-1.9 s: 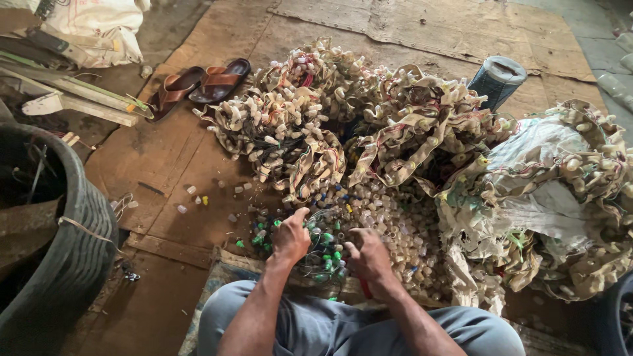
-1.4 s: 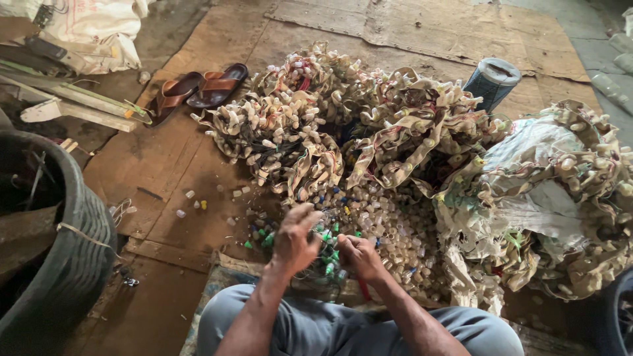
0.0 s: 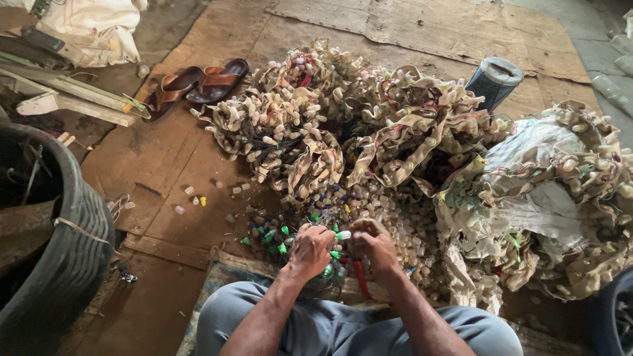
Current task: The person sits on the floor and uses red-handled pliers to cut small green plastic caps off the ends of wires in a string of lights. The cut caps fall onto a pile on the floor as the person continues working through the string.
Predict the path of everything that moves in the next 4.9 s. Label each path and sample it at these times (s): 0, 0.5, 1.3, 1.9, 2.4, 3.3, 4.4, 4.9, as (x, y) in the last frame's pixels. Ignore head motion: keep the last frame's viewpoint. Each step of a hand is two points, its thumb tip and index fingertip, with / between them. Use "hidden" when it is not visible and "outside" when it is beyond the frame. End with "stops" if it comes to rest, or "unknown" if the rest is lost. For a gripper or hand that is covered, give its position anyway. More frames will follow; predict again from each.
red-handled pliers: (359, 273) (359, 273) (359, 273) (347, 243) (339, 246) (339, 244) (353, 259) (361, 287)
left hand: (329, 244)/(330, 243) (331, 241)/(330, 242) (333, 234)/(329, 232) (313, 218)/(313, 217) (314, 218)/(312, 220) (314, 219)/(314, 218) (312, 249)/(325, 238) (310, 250)/(320, 231)
right hand: (357, 236)/(354, 229) (348, 234)/(345, 229) (364, 259)/(368, 259) (355, 269)/(347, 253) (348, 260)/(349, 261) (341, 260)/(349, 262) (355, 272)/(357, 273) (323, 257)/(326, 248)

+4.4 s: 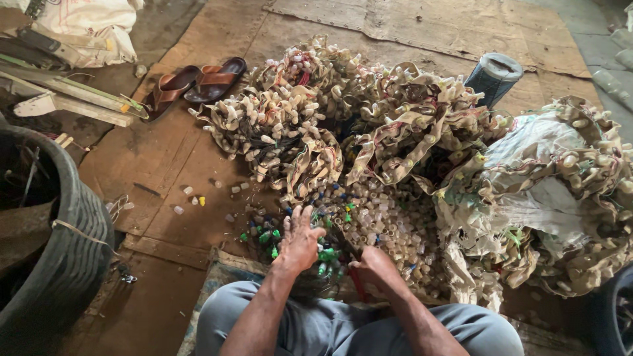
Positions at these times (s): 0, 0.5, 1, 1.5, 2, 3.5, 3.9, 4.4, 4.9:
red-handled pliers: (350, 257) (359, 285) (359, 285) (359, 285) (359, 285) (359, 285) (359, 285) (359, 285) (351, 245)
string of lights with green caps: (316, 255) (311, 258) (314, 256) (306, 263) (300, 257) (304, 254) (303, 255) (310, 261) (312, 262)
left hand: (310, 248)/(322, 237) (308, 249)/(318, 230) (298, 248)/(303, 228) (330, 259)/(327, 247) (330, 267)/(333, 262) (332, 237)/(334, 231) (342, 235)/(339, 228) (327, 223)/(326, 220) (313, 213)/(311, 211)
right hand: (353, 270)/(355, 271) (321, 255)/(324, 247) (328, 240)/(326, 241) (355, 240)/(349, 253) (346, 251)/(339, 255) (350, 231)/(345, 231) (348, 228)/(343, 230) (361, 286)/(366, 286) (360, 277)/(351, 262)

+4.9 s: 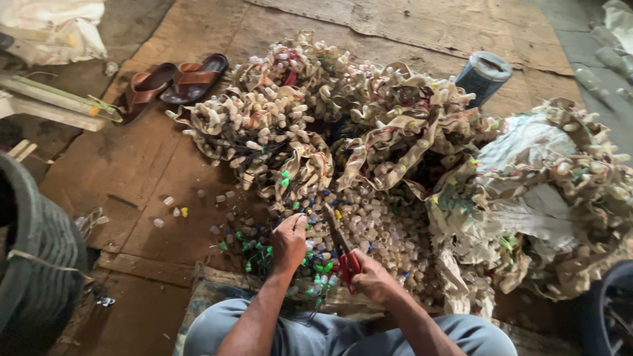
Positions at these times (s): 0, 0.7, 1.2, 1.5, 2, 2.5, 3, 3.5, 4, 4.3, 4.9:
red-handled pliers: (342, 251) (332, 252) (333, 248) (352, 238) (348, 272) (354, 289) stops
left hand: (303, 217)/(301, 214) (306, 221)/(307, 220) (305, 218)/(304, 216) (306, 215)/(308, 214) (300, 221)/(306, 222) (304, 224)/(306, 222) (310, 240)/(313, 240) (307, 241)/(312, 239) (311, 239)/(313, 238) (314, 240)/(316, 234) (317, 239)/(318, 235)
right hand: (351, 282)/(342, 267) (348, 279)/(337, 270) (331, 262)/(337, 273) (350, 249)/(351, 257) (346, 265)/(347, 260) (310, 248)/(311, 241) (326, 231)/(323, 235) (325, 232)/(322, 238) (342, 229)/(343, 219) (325, 234)/(323, 234) (332, 226)/(328, 238)

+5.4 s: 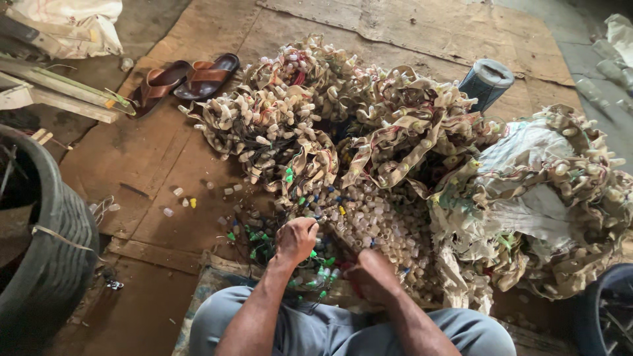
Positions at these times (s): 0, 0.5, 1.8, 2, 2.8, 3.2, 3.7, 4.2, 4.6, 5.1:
red-handled pliers: (348, 259) (329, 264) (328, 256) (327, 257) (350, 245) (356, 253) (374, 267) stops
left hand: (316, 225)/(314, 226) (312, 220)/(311, 220) (313, 224)/(310, 227) (312, 227)/(311, 229) (313, 221)/(311, 221) (306, 209)/(304, 226) (300, 209)/(307, 227) (309, 227)/(307, 211) (315, 232)/(315, 227) (312, 236)/(315, 229)
right hand: (352, 271)/(361, 275) (341, 271)/(344, 272) (336, 270)/(342, 271) (337, 270)/(342, 271) (348, 250)/(348, 258) (343, 256)/(341, 259) (312, 249)/(312, 235) (327, 229)/(322, 221) (329, 227)/(324, 222) (327, 236)/(324, 223)

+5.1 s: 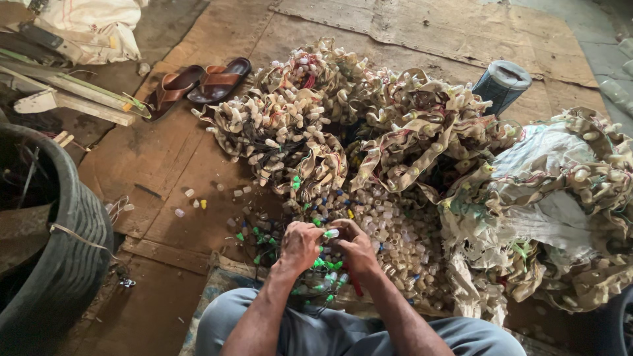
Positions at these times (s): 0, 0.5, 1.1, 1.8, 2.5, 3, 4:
red-handled pliers: (355, 283) (355, 283) (355, 283) (355, 283) (338, 285) (326, 283) (333, 277)
left hand: (320, 241)/(323, 233) (320, 242)/(324, 235) (322, 241)/(324, 238) (326, 238)/(328, 234) (324, 232)/(323, 228) (319, 227)/(318, 224) (309, 233)/(314, 236)
right hand: (334, 241)/(332, 227) (335, 242)/(331, 229) (336, 235)/(333, 234) (339, 234)/(335, 231) (350, 261)/(346, 268) (346, 284)/(348, 282) (347, 283)/(351, 279)

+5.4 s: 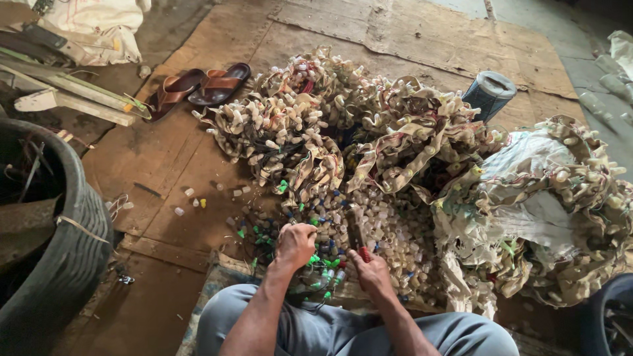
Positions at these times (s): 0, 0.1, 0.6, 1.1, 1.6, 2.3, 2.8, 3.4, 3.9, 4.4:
red-handled pliers: (358, 244) (354, 246) (355, 270) (361, 267) (361, 267) (350, 262) (341, 243) (331, 244) (333, 244) (334, 238)
left hand: (314, 233)/(315, 229) (310, 227)/(311, 222) (297, 222)/(296, 220) (299, 233)/(299, 226) (326, 238)/(327, 224) (323, 226)/(323, 224) (309, 209)/(307, 207) (310, 212)/(310, 210) stops
right hand: (353, 253)/(352, 259) (346, 258)/(345, 265) (350, 258)/(356, 256) (312, 234)/(304, 224) (341, 236)/(340, 233) (348, 270)/(350, 276) (341, 268)/(339, 266) (334, 269)/(334, 274) (336, 267)/(337, 271) (331, 256)/(337, 269)

